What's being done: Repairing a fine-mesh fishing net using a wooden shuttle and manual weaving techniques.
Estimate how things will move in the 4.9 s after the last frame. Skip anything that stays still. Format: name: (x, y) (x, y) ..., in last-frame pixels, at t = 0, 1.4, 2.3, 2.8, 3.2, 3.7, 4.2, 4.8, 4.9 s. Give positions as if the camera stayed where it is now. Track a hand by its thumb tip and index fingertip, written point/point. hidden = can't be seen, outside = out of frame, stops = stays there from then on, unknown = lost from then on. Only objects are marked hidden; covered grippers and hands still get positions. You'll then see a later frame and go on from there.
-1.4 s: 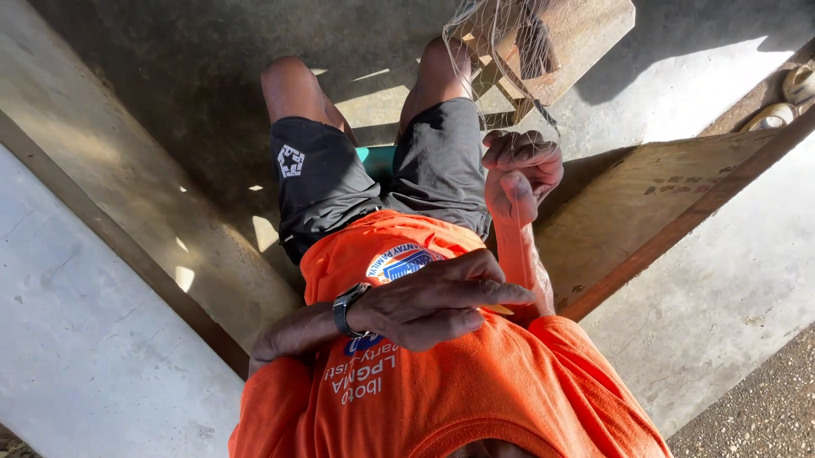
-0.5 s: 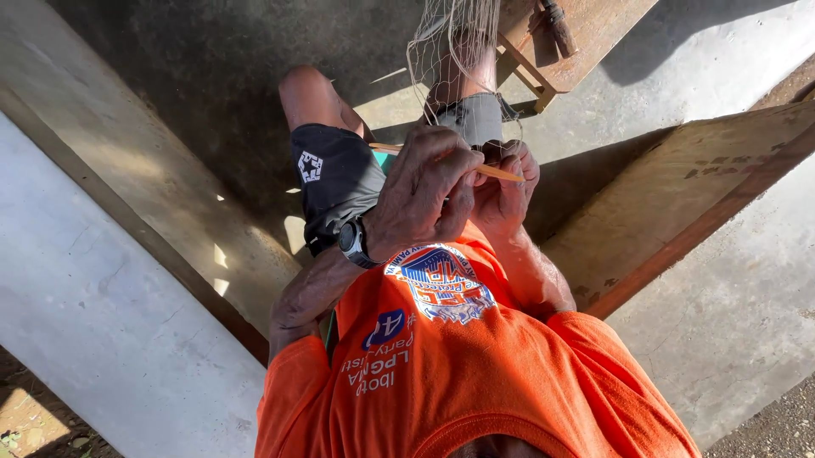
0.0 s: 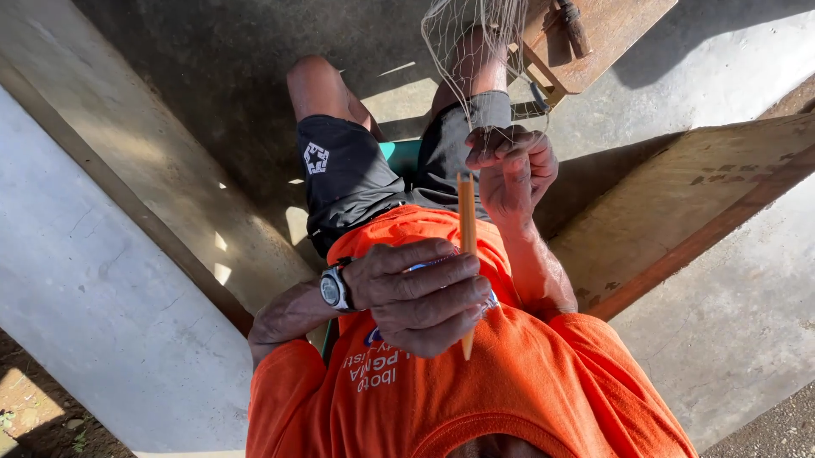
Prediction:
wooden netting shuttle: (467, 261) (350, 154) (428, 124) (416, 127) (423, 159) (480, 310) (513, 237) (443, 114) (444, 115)
fine-mesh fishing net: (481, 61) (497, 61) (475, 38) (478, 39) (544, 23) (518, 29) (510, 47) (491, 50) (489, 46)
left hand: (469, 314)/(483, 316) (330, 129)/(338, 116) (455, 102)/(451, 99) (436, 97)/(447, 91) (420, 166)/(428, 159) (480, 308)/(502, 310) (508, 242)/(525, 242) (476, 114)/(499, 123) (484, 132)/(498, 132)
right hand: (518, 162)/(503, 157) (554, 122)/(541, 120) (533, 113)/(533, 104) (528, 124)/(524, 113) (565, 106)/(563, 96) (548, 105)/(543, 94) (535, 139)/(546, 126) (526, 155)/(529, 147) (524, 157)/(524, 148)

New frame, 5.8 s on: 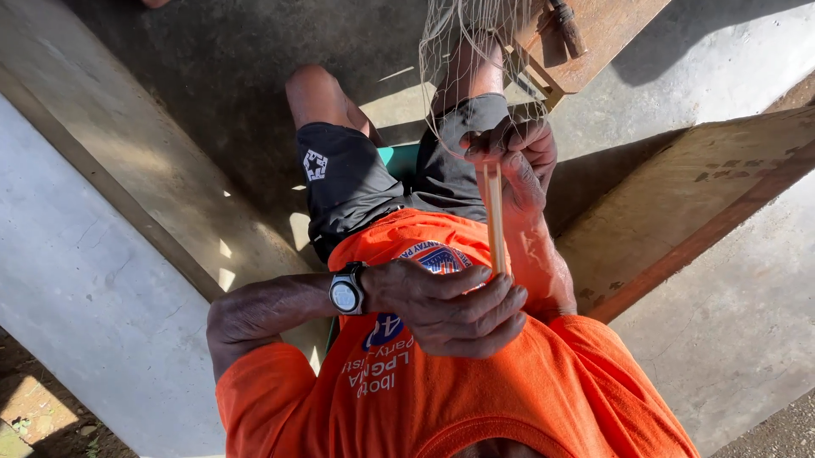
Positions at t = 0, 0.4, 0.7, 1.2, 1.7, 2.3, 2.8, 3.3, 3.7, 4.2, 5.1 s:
wooden netting shuttle: (498, 248) (341, 282) (342, 234) (578, 138) (439, 214) (435, 125) (515, 231) (475, 267) (486, 277) (553, 308) (441, 137)
fine-mesh fishing net: (478, 61) (490, 57) (491, 61) (471, 30) (507, 38) (480, 54) (462, 51) (486, 60) (495, 58) (502, 51) (484, 54)
left hand: (490, 307)/(523, 288) (334, 346)/(336, 338) (345, 243)/(360, 205) (574, 173)/(624, 125) (491, 243)/(519, 230) (475, 139)/(488, 133) (521, 310)/(540, 297) (479, 270)/(500, 263) (485, 278)/(496, 275) (548, 316)/(569, 307) (479, 145)/(482, 147)
right hand: (513, 160)/(517, 146) (521, 158)/(526, 150) (498, 164)/(520, 156) (500, 141)/(512, 141) (537, 143)/(528, 143) (524, 139)/(508, 146) (515, 131)/(500, 131) (534, 127)/(522, 130) (518, 141)/(522, 133) (532, 154)/(534, 140) (529, 150)/(514, 148)

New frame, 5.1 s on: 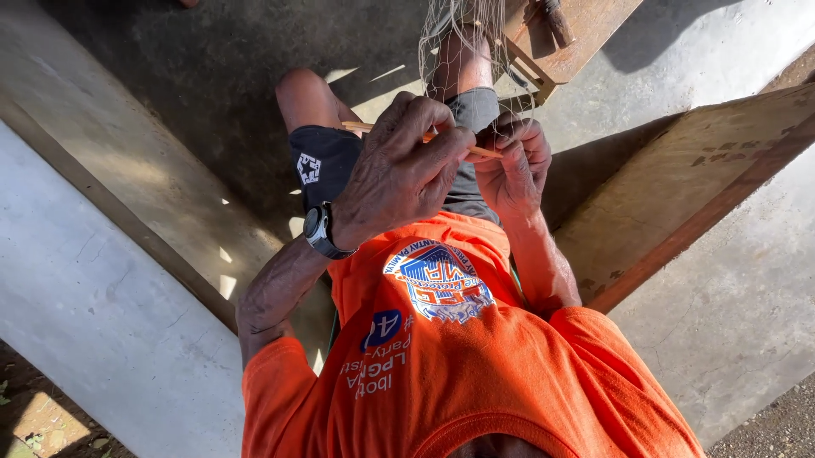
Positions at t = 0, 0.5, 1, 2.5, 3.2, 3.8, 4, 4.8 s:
wooden netting shuttle: (427, 140) (444, 164) (432, 303) (453, 114) (441, 289) (468, 286) (470, 291) (536, 319)
fine-mesh fishing net: (469, 53) (436, 46) (464, 46) (492, 16) outside outside outside (525, 19)
left hand: (465, 146)/(468, 148) (480, 193)/(504, 185) (446, 342)/(453, 341) (486, 132)/(495, 136) (439, 326)/(464, 317) (468, 277)/(492, 274) (469, 281)/(492, 280) (527, 324)/(551, 323)
right hand: (518, 147)/(504, 146) (483, 149)/(471, 144) (490, 157)/(499, 141) (515, 152)/(531, 141) (536, 137)/(558, 128) (556, 111)/(559, 97) (548, 121)/(540, 95) (541, 150)/(542, 136)

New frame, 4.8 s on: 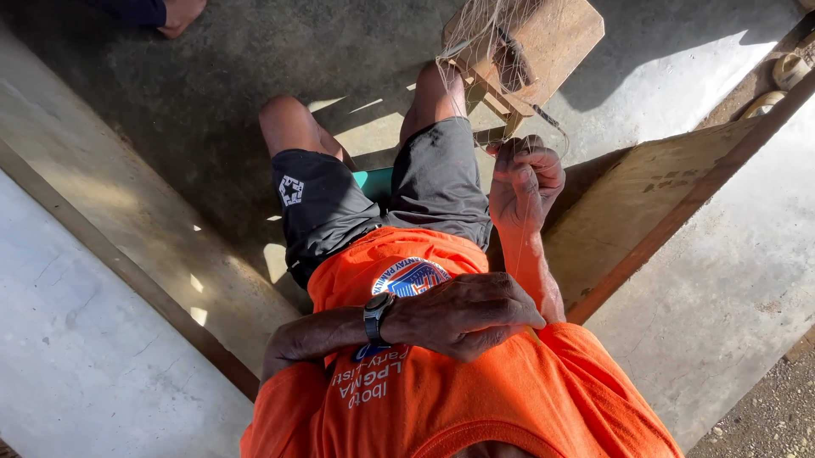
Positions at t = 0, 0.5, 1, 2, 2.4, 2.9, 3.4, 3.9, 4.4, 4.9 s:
wooden netting shuttle: (525, 321) (428, 162) (440, 147) (449, 269) (463, 265) (484, 261) (504, 264) (424, 138) (433, 141) (500, 223)
fine-mesh fishing net: (499, 57) (493, 60) (482, 58) (476, 70) (481, 70) (476, 77) (492, 57) (486, 68) (469, 67) (462, 58)
left hand: (517, 326)/(539, 324) (463, 158)/(476, 144) (467, 153)/(482, 147) (462, 259)/(470, 255) (479, 265)/(485, 257) (495, 264)/(501, 257) (508, 269)/(519, 269) (447, 145)/(477, 133) (473, 149)/(480, 154) (516, 298)/(525, 291)
right hand: (517, 170)/(518, 158) (519, 156)/(511, 157) (507, 163)/(498, 161) (513, 146)/(497, 141) (496, 155)/(492, 142) (487, 164)/(491, 158) (513, 155)/(511, 146) (503, 161)/(496, 165) (496, 167)/(489, 165) (487, 150)/(479, 145)

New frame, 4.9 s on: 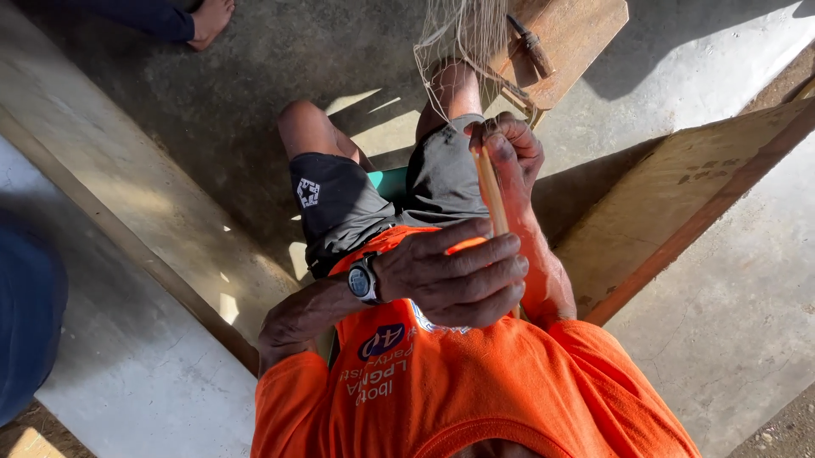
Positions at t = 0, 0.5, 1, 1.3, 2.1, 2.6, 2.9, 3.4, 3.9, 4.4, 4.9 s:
wooden netting shuttle: (498, 223) (493, 258) (495, 267) (516, 288) (431, 146) (435, 247) (435, 264) (508, 272) (490, 256) (440, 134) (448, 146)
fine-mesh fishing net: (466, 53) (493, 59) (506, 51) (498, 51) (470, 61) (471, 64) (483, 58) (492, 58) (512, 55) (485, 57) (481, 59)
left hand: (513, 298)/(523, 291) (489, 266)/(505, 261) (493, 266)/(517, 259) (510, 287)/(533, 285) (464, 157)/(481, 154) (434, 288)/(438, 281) (452, 266)/(459, 258) (521, 273)/(529, 272) (505, 255)/(516, 257) (468, 137)/(489, 131) (488, 152)/(494, 128)
right hand: (495, 146)/(487, 141) (495, 155)/(507, 139) (513, 145)/(526, 131) (516, 159)/(516, 150) (507, 168)/(498, 169) (501, 134)/(496, 141) (520, 129)/(514, 133) (494, 166)/(518, 152) (533, 149)/(533, 144) (531, 149)/(516, 152) (521, 151)/(505, 156)

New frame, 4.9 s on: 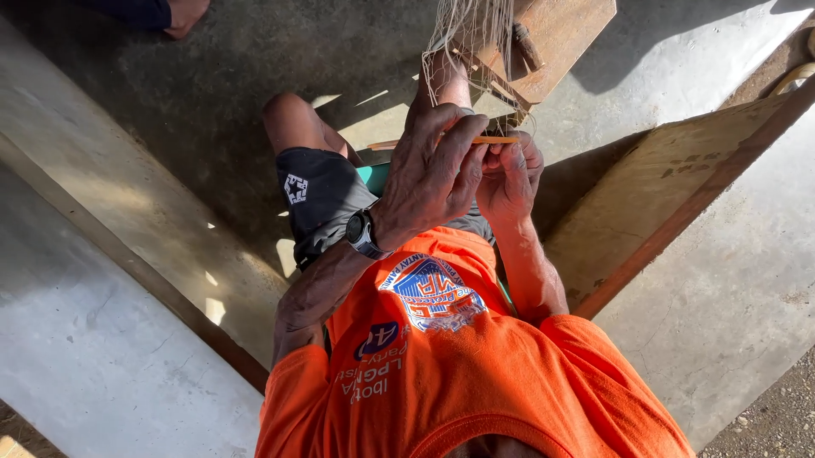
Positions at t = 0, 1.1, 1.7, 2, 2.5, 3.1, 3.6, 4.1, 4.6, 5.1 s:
wooden netting shuttle: (443, 142) (421, 124) (426, 170) (336, 253) (467, 232) (420, 148) (410, 144) (404, 197) (418, 158) (444, 164)
fine-mesh fishing net: (474, 53) (481, 65) (456, 66) (479, 71) (480, 73) (443, 61) (434, 64) (456, 69) (446, 73) (432, 47)
left hand: (483, 149)/(491, 124) (474, 163)/(485, 156) (420, 186)/(433, 174) (313, 285)/(342, 276) (472, 232)/(484, 232) (409, 131)/(418, 125) (401, 128)/(412, 120) (443, 201)/(453, 170) (437, 158)/(437, 140) (462, 159)/(472, 141)
right hand: (514, 147)/(498, 153) (505, 151)/(494, 153) (493, 152)/(491, 154) (512, 147)/(505, 151) (535, 133)/(518, 134) (502, 119)/(498, 111) (498, 127)/(493, 119) (496, 137)/(491, 126) (486, 146)/(479, 138) (482, 140)/(481, 134)

